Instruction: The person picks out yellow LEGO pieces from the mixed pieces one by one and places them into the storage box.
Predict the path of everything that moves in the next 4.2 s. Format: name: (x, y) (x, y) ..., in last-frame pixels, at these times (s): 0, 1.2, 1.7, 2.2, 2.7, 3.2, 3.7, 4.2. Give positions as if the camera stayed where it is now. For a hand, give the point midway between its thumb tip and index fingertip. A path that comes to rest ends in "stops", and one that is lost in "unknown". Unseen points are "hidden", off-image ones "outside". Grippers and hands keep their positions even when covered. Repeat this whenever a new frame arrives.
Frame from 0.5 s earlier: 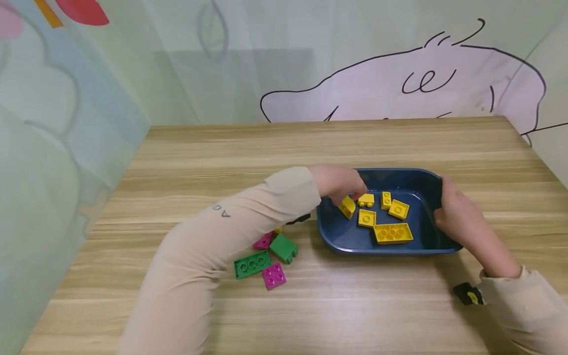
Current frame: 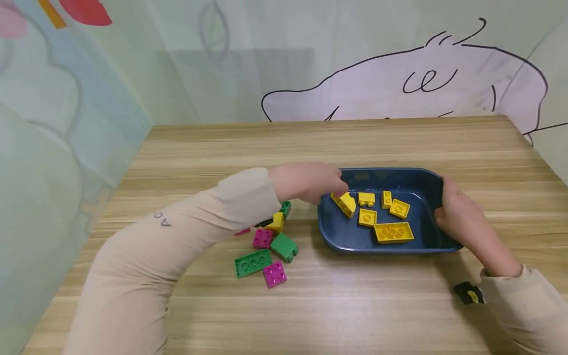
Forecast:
small yellow LEGO brick: (277, 222) (277, 222) (281, 224) (285, 216) (302, 201) (333, 209) (351, 228) (353, 232)
left hand: (316, 201) (272, 228) (272, 230) (277, 222) (291, 208) (323, 216) (338, 232) (341, 237)

